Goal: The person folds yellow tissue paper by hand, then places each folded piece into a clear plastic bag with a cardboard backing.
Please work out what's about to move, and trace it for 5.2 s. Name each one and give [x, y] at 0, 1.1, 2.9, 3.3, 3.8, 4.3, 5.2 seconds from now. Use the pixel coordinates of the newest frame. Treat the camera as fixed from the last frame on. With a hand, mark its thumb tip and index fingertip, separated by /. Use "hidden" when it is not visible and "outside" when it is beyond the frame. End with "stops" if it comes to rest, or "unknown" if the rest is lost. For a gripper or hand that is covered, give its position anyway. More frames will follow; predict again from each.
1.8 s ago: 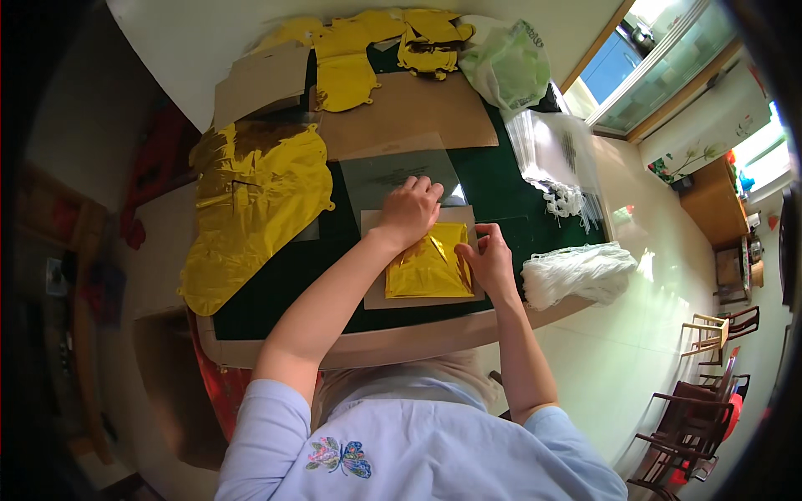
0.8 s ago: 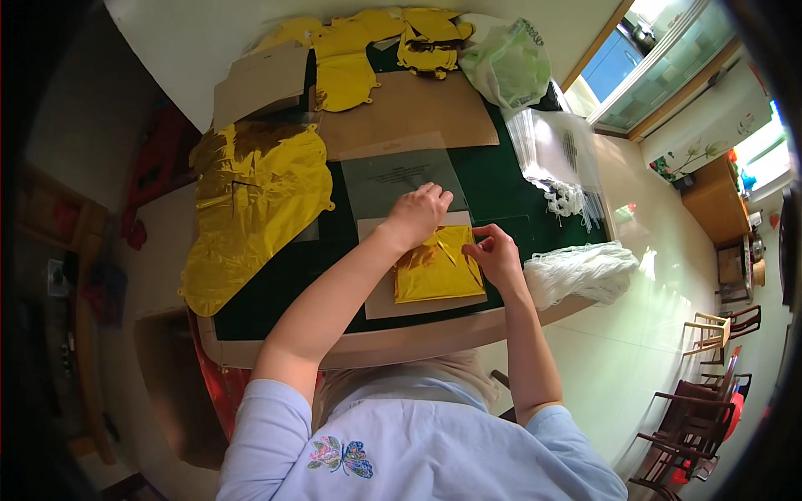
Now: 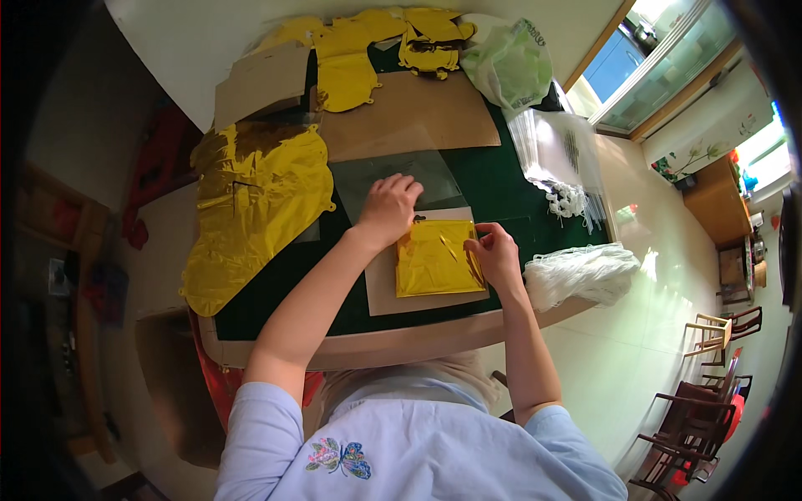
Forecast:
folded yellow foil sheet: [439, 257] [438, 257] hidden [437, 254] [434, 254] [424, 267] [429, 282]
clear plastic bag with printed warning: [393, 172] [401, 183] [403, 182] [404, 182] [404, 181] [406, 179] [419, 255]
left hand: [412, 202]/[415, 196] [426, 219]/[433, 199] unknown
right hand: [467, 242]/[477, 227] [467, 244]/[477, 231] [488, 240]/[468, 220] [476, 244]/[466, 223] [451, 214]/[463, 213] [457, 225]/[463, 224] [469, 284]/[483, 281]

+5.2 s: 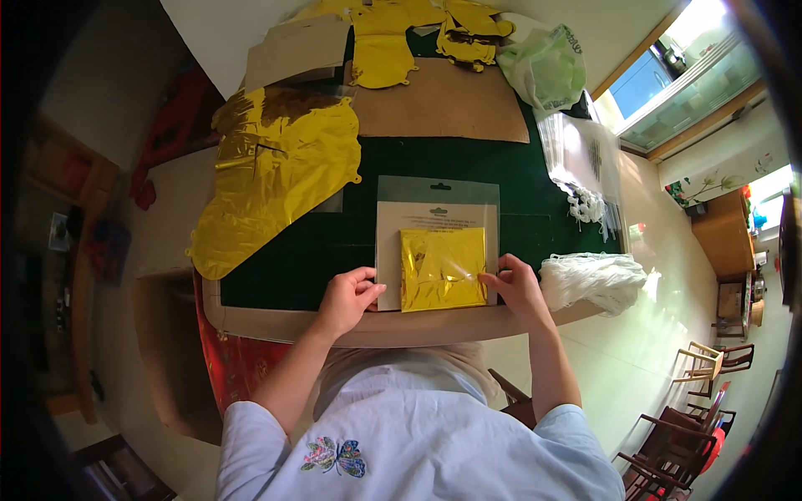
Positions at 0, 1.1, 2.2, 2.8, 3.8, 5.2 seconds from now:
folded yellow foil sheet: [444, 268] [440, 200] [445, 199] [461, 221] [457, 207] [456, 200]
cardboard backing card: [437, 256] [429, 203] [434, 195] [452, 212] [451, 204] [444, 195]
clear plastic bag with printed warning: [437, 240] [428, 201] [434, 195] [453, 211] [451, 211] [445, 204]
left hand: [384, 282]/[383, 275] [379, 259]/[382, 241] [424, 249]/[424, 240] [440, 285]/[441, 274] [458, 306]/[462, 279] unknown
right hand: [482, 275]/[497, 274] [459, 252]/[460, 227] [448, 271]/[440, 245] [457, 285]/[451, 267] [460, 244]/[462, 230] [516, 273]/[521, 272]

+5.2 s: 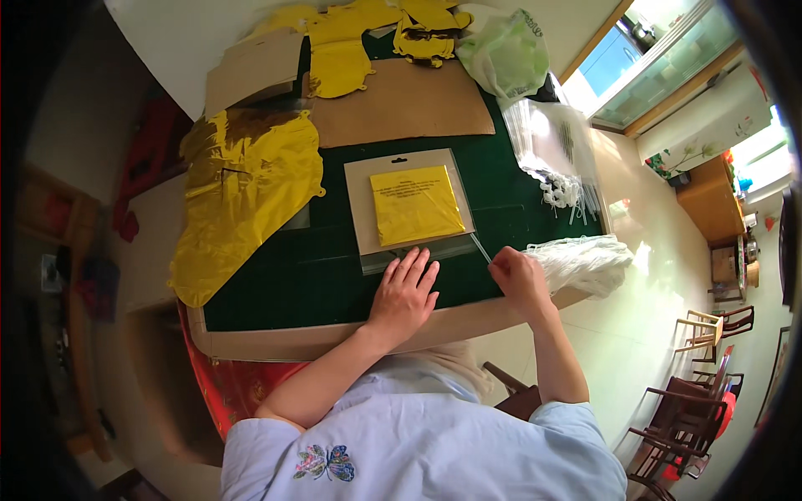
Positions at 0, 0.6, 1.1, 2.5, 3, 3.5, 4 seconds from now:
thin white straw: [480, 248] [488, 242] [521, 230] [521, 230] [521, 230] [521, 230] [516, 222]
small white ribbon coil: hidden hidden [554, 197] [479, 234] [444, 249] hidden hidden
right hand: [492, 268]/[497, 266] [508, 253]/[512, 252] [557, 206]/[560, 201] [486, 247]/[488, 241] [459, 260]/[456, 255] [525, 217]/[524, 209] [518, 223]/[524, 220]

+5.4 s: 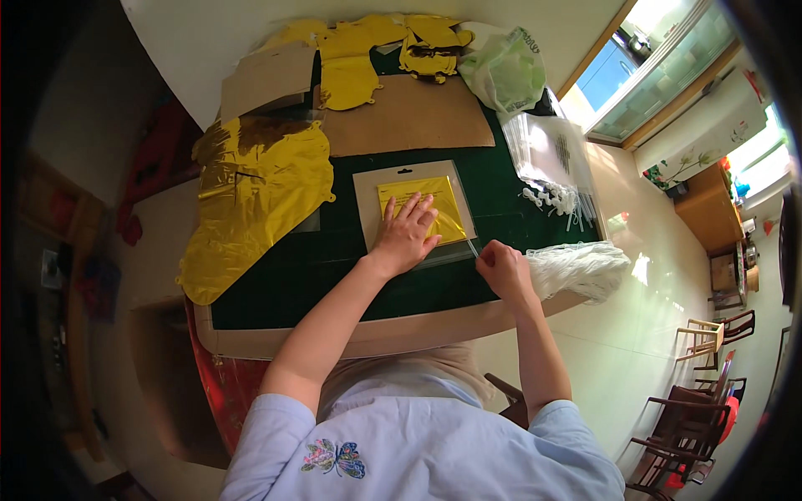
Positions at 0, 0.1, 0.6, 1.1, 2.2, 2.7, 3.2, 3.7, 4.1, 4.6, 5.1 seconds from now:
folded yellow foil sheet: [427, 209] [427, 209] [427, 209] [427, 209] [427, 209] [415, 210] stops
thin white straw: [471, 247] [471, 246] [475, 237] [471, 236] [467, 222] [464, 209] [462, 215] [458, 220] [462, 223] [459, 222] hidden
thin adhesive liner strip: hidden hidden hidden hidden hidden hidden hidden hidden [460, 248] [421, 247] hidden
right hand: [481, 260]/[486, 260] [481, 259]/[486, 259] [483, 252]/[490, 251] [478, 241]/[491, 238] [478, 239]/[487, 240] [478, 233]/[478, 241] [479, 233]/[478, 239] [465, 241]/[460, 254] [466, 244]/[463, 257] [467, 245]/[463, 257] [470, 245]/[472, 239]

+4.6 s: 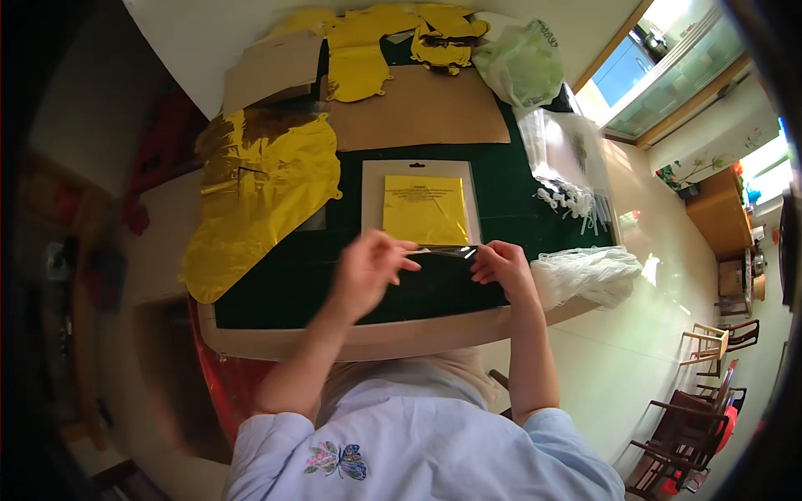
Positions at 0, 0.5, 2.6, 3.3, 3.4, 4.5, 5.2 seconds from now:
left hand: [397, 250]/[396, 252] [122, 261]/[121, 255] [60, 263]/[57, 245] [399, 281]/[408, 254] [400, 281]/[409, 255] [402, 269]/[400, 254] [403, 270]/[402, 252]
right hand: [481, 247]/[476, 259] [484, 247]/[486, 240] [488, 270]/[489, 263] [487, 265]/[482, 256] [486, 265]/[483, 257] [439, 277]/[426, 254] [429, 271]/[420, 247]

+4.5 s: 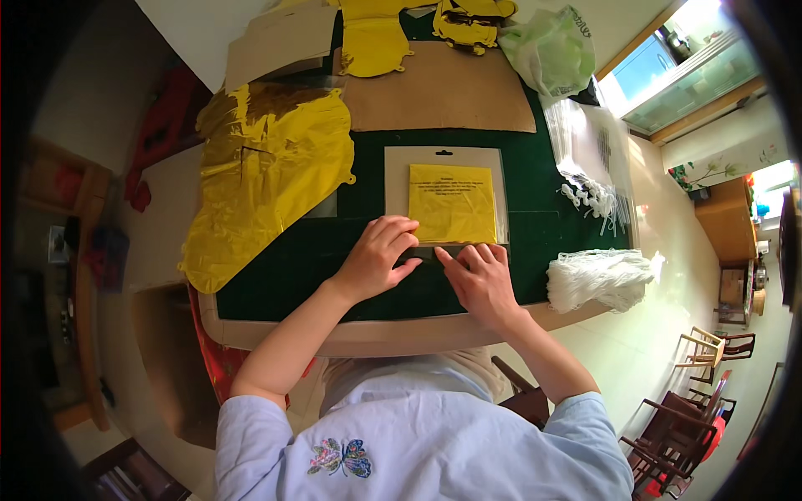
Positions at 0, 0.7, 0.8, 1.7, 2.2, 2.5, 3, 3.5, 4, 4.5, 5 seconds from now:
clear plastic bag with printed warning: [446, 204] [445, 204] [444, 204] [444, 202] [444, 197] [442, 196] [442, 195] [441, 192] [441, 191] [440, 185] [446, 186]
left hand: [414, 261]/[412, 246] [415, 262]/[415, 244] [413, 261]/[414, 248] [413, 256]/[413, 246] [410, 241]/[407, 238] [408, 241]/[406, 239] [405, 237]/[407, 234] [401, 232]/[408, 227] [390, 226]/[396, 216] [386, 220]/[392, 213] [398, 150]/[399, 108]
right hand: [453, 272]/[441, 247] [443, 264]/[434, 239] [445, 265]/[437, 242] [501, 257]/[494, 243] [498, 236]/[499, 231] [495, 231]/[497, 228] [496, 228]/[499, 221] [500, 220]/[502, 212] [508, 213]/[505, 205] [511, 195]/[513, 192] [506, 222]/[512, 220]

